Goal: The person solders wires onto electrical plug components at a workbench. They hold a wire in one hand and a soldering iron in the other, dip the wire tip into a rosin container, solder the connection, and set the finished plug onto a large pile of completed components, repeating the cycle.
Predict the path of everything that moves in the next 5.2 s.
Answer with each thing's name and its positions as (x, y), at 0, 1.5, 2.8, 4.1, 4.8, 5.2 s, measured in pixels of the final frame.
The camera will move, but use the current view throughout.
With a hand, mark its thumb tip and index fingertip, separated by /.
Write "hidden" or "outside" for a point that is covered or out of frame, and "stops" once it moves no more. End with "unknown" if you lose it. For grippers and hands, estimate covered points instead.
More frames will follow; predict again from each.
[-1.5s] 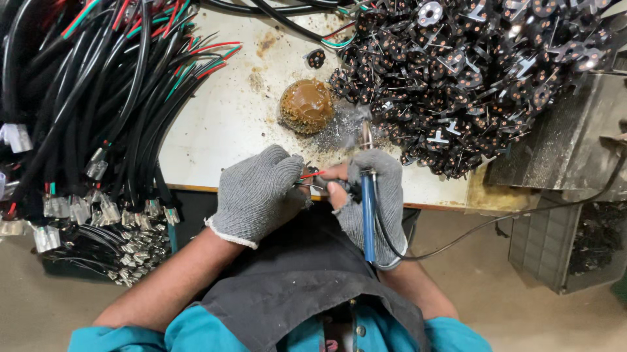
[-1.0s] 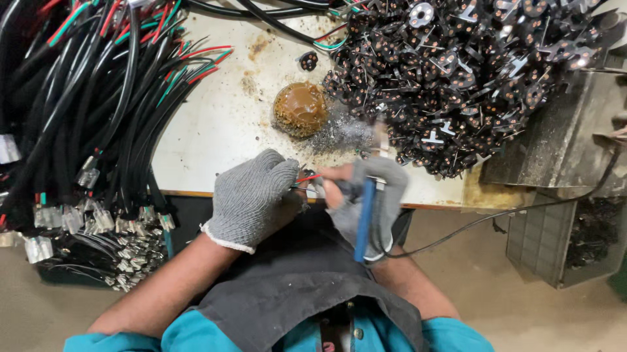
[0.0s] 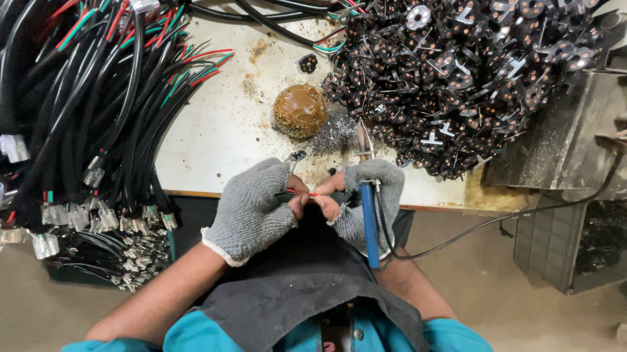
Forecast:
blue-handled soldering iron: (366, 191) (365, 190) (365, 204) (337, 200) (343, 193) (341, 194)
black cable with red and green wires: (292, 193) (252, 127) (285, 202) (287, 192) (291, 183) (292, 183)
round black plug contact disc: (298, 155) (250, 86) (314, 182) (305, 181) (303, 176) (304, 176)
left hand: (301, 204)/(298, 197) (274, 126)/(262, 126) (302, 219)/(295, 217) (292, 201)/(290, 190) (298, 189)/(289, 181) (299, 188)/(288, 180)
right hand: (316, 194)/(326, 192) (317, 193)/(334, 187) (307, 199)/(323, 178) (311, 185)/(309, 171) stops

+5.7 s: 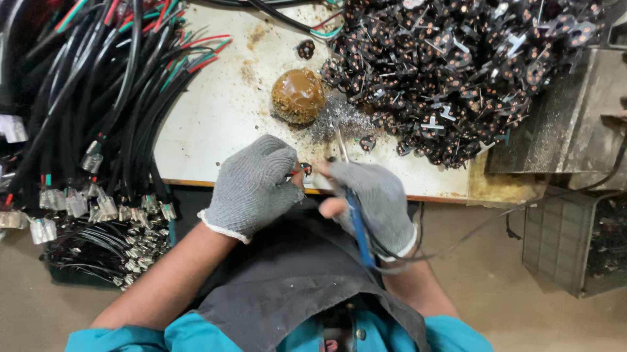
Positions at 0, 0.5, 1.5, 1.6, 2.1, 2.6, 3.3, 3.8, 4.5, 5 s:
blue-handled soldering iron: (351, 198) (349, 228) (353, 232) (354, 239) (350, 237) (378, 203) (363, 197) (360, 181) (376, 192) (343, 200)
black cable with red and green wires: (293, 174) (296, 177) (303, 176) (304, 176) (302, 177) (302, 177) (303, 175) stops
round black plug contact disc: (367, 144) (367, 144) (367, 144) (367, 144) (367, 144) (367, 144) (353, 149) (345, 152) (339, 155) (341, 158)
right hand: (316, 210)/(322, 169) (332, 218)/(331, 202) (341, 221)/(336, 205) (337, 223)/(331, 212) (335, 226)/(327, 212) (369, 210)/(374, 178) (338, 184)/(343, 178) (345, 164)/(346, 156) (347, 174)/(345, 168) (324, 184)/(311, 172)

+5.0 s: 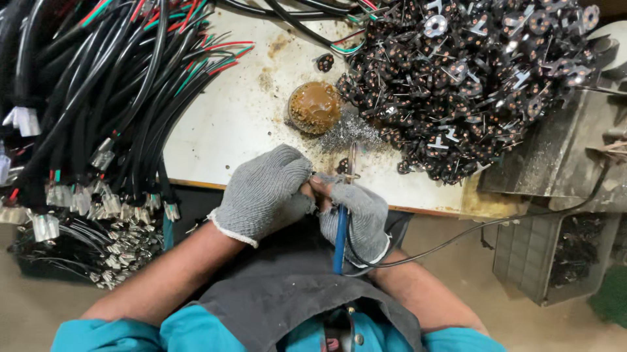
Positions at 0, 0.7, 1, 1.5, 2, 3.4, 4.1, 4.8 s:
blue-handled soldering iron: (344, 208) (383, 205) (361, 185) (358, 194) (351, 198) (377, 205) (376, 200) (387, 195)
black cable with red and green wires: (311, 181) (355, 91) hidden hidden hidden hidden hidden hidden
black cable with red and green wires: hidden hidden hidden (163, 117) (157, 120) (293, 205) (298, 202) (276, 165)
round black plug contact disc: (344, 167) (342, 164) (341, 164) (329, 170) (322, 176) stops
left hand: (304, 185)/(300, 177) (288, 129)/(263, 119) (340, 248)/(351, 230) (164, 133)/(140, 133) (160, 138)/(131, 132) (312, 217)/(305, 207) (309, 215)/(305, 203) (288, 171)/(287, 166)
right hand: (326, 191)/(314, 178) (347, 189)/(349, 174) (357, 168)/(355, 159) (320, 179)/(343, 180) (314, 186)/(334, 172) (320, 215)/(335, 209) (325, 207)/(367, 177) (336, 185)/(350, 184)

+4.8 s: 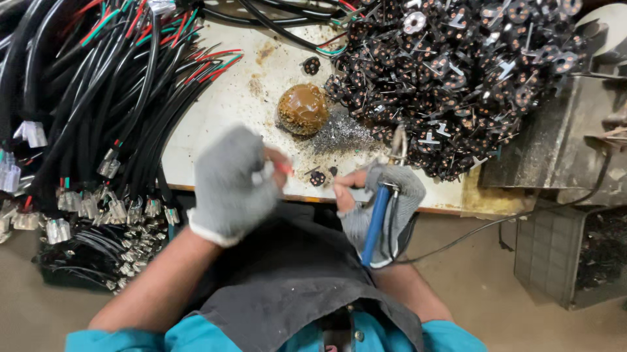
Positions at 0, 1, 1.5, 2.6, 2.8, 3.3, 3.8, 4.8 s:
blue-handled soldering iron: (384, 194) (352, 193) (356, 202) (353, 229) (352, 228) (352, 235) (359, 232) (351, 241)
black cable with red and green wires: (272, 168) (264, 122) (286, 184) (296, 183) (296, 183) (300, 187) stops
left hand: (285, 174)/(283, 168) (283, 128)/(273, 122) (295, 192)/(292, 183) (301, 190)/(296, 183) (301, 189)/(294, 183) (306, 192)/(297, 184) (308, 191)/(299, 183) (309, 197)/(299, 185)
right hand: (334, 186)/(346, 184) (315, 192)/(326, 173) (309, 202)/(329, 175) (335, 219)/(337, 204) (336, 220)/(337, 204) (338, 228)/(335, 214) (343, 224)/(344, 208) (337, 228)/(334, 218)

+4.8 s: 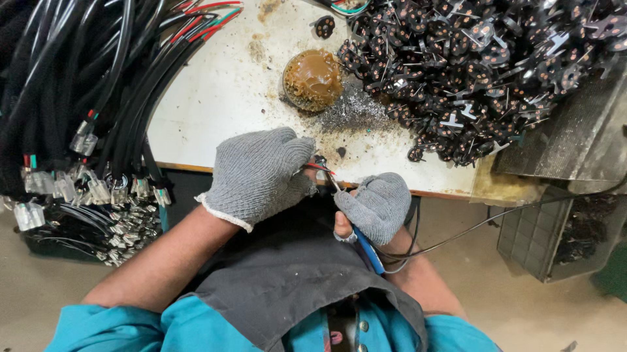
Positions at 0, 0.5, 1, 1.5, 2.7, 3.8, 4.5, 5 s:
blue-handled soldering iron: (353, 223) (357, 221) (377, 203) (400, 176) (375, 172) (389, 173) (384, 175) (389, 180)
black cable with red and green wires: (306, 166) (306, 165) (311, 165) (311, 161) (310, 163) (299, 166) (303, 168) (270, 153)
round black plug contact disc: (319, 161) (319, 161) (320, 161) (320, 160) (317, 160) (331, 150) (327, 147) (282, 105)
left hand: (311, 176)/(301, 163) (314, 176)/(302, 160) (312, 170)/(304, 161) (313, 170)/(305, 156) (311, 176)/(301, 160) (318, 175)/(312, 168) (314, 180)/(310, 170) (296, 150)/(283, 149)
right hand: (338, 208)/(336, 199) (340, 210)/(340, 198) (359, 190)/(370, 180) (380, 180)/(404, 142) (325, 179)/(369, 154) (333, 177)/(383, 150) (335, 180)/(380, 157) (339, 164)/(367, 164)

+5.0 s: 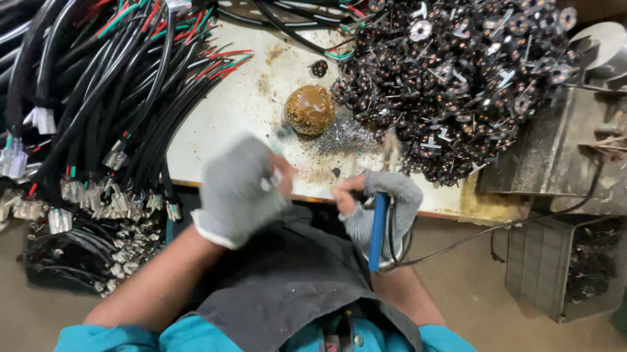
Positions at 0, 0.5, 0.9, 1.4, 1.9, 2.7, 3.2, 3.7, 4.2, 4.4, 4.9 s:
blue-handled soldering iron: (381, 200) (367, 193) (364, 191) (366, 193) (368, 207) (341, 197) (339, 198) (348, 232) (346, 241) stops
black cable with red and green wires: (272, 176) (262, 117) (256, 114) (263, 147) (296, 203) (295, 185) (297, 183) (300, 184) (304, 186) stops
round black plug contact disc: (284, 132) (269, 85) (265, 83) (272, 100) (326, 186) (306, 179) (306, 178) (308, 179) stops
left hand: (296, 173)/(284, 172) (280, 125)/(269, 121) (282, 118)/(268, 117) (282, 143)/(271, 144) (312, 216)/(305, 217) (299, 191)/(293, 182) (299, 186)/(295, 182) (305, 184)/(295, 182) (302, 199)/(295, 186) (304, 197)/(298, 185) (305, 193)/(298, 184)
right hand: (335, 187)/(361, 186) (330, 179)/(351, 172) (327, 175)/(342, 175) (328, 174)/(346, 175) (315, 196)/(333, 174) (307, 194)/(318, 173) (303, 193)/(315, 171) (323, 229)/(329, 211) (329, 234)/(329, 218) (332, 236)/(328, 218) (329, 230)/(328, 212)

